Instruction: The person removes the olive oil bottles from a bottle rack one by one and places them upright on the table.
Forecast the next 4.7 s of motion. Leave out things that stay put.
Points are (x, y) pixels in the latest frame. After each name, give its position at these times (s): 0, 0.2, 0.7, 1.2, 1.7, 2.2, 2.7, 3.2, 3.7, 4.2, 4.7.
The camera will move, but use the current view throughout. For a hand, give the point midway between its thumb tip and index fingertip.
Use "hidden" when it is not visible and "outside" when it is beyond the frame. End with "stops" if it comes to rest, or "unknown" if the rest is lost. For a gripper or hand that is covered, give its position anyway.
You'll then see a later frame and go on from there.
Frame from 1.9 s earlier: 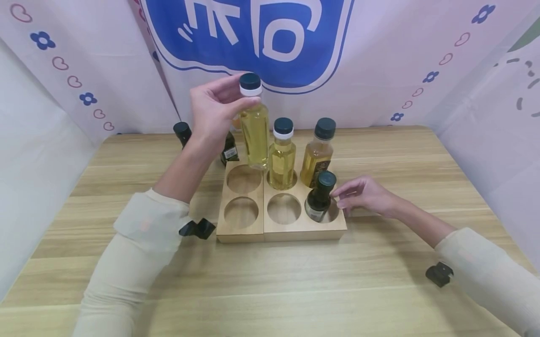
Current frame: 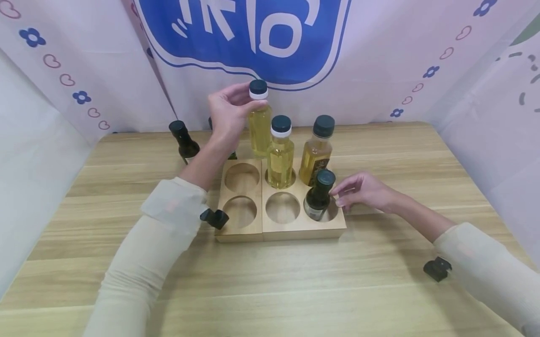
left hand: (255, 92) (255, 94) (256, 94) (257, 96) (255, 97) (255, 99) (256, 98) (251, 95) (246, 109) (253, 126) (259, 132)

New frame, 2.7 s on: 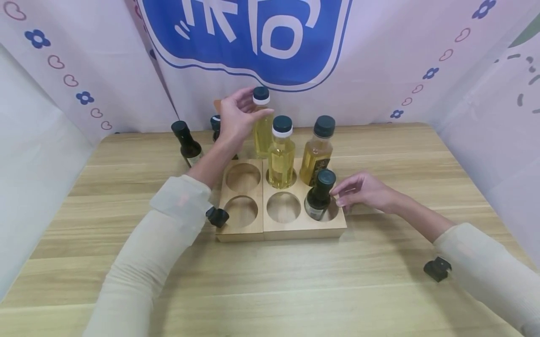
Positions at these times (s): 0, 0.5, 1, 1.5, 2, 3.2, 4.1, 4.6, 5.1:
left hand: (258, 99) (252, 96) (248, 109) (254, 126) (261, 132) (281, 124) stops

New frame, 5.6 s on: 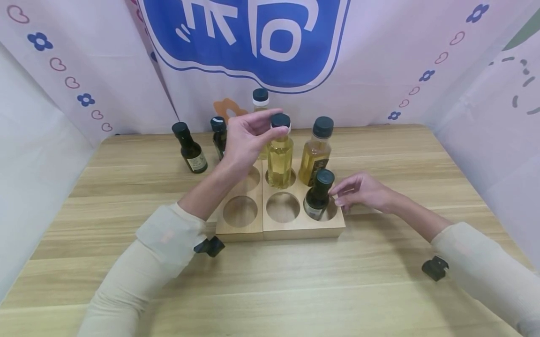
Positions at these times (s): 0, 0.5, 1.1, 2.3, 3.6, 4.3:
clear bottle of yellow olive oil: (280, 154) (280, 154) (280, 154) (286, 147) (283, 130) (285, 123)
left hand: (279, 120) (279, 119) (278, 117) (285, 105) (280, 82) (283, 75)

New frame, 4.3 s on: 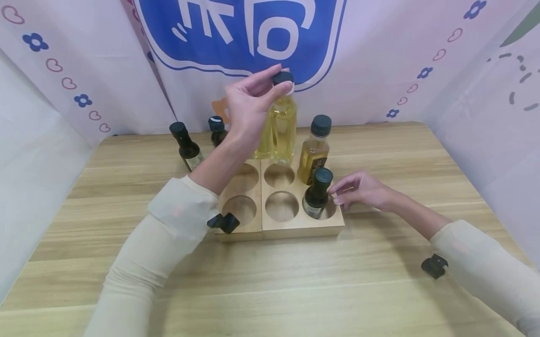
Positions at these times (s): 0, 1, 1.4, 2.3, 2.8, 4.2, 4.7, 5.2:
clear bottle of yellow olive oil: (283, 122) (290, 115) (292, 118) (293, 123) stops
left hand: (280, 74) (288, 70) (291, 76) (292, 84) (295, 87) (293, 92) (282, 99) (268, 132)

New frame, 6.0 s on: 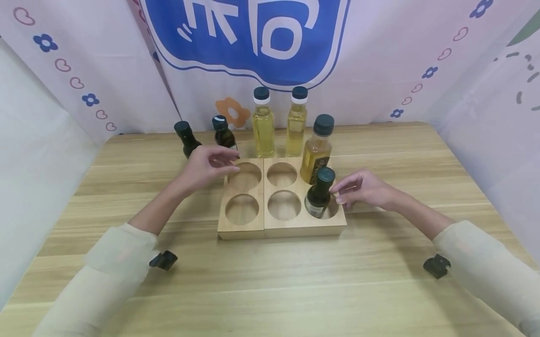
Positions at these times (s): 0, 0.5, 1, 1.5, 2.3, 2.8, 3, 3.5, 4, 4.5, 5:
left hand: (232, 162) (228, 170) stops
right hand: (328, 198) (328, 198) (328, 198) (328, 199) (329, 198) (334, 187) (335, 181) (327, 176) (321, 179) (316, 178) (316, 179)

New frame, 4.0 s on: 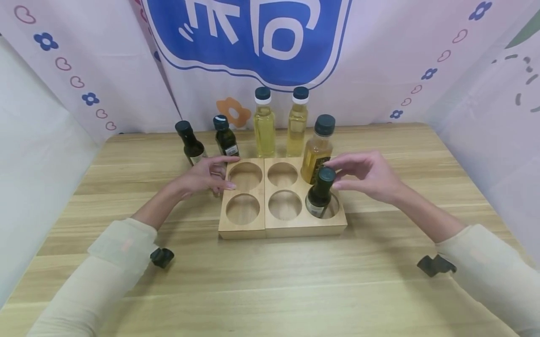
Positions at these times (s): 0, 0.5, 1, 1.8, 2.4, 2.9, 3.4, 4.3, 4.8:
small dark green olive oil bottle: (321, 193) (321, 193) (321, 193) (322, 191) (328, 184) (340, 176) (355, 167) (358, 151) (355, 142)
right hand: (322, 179) (316, 178) (317, 179) (321, 174) (328, 166) (342, 154) (357, 139) (361, 124) (356, 117)

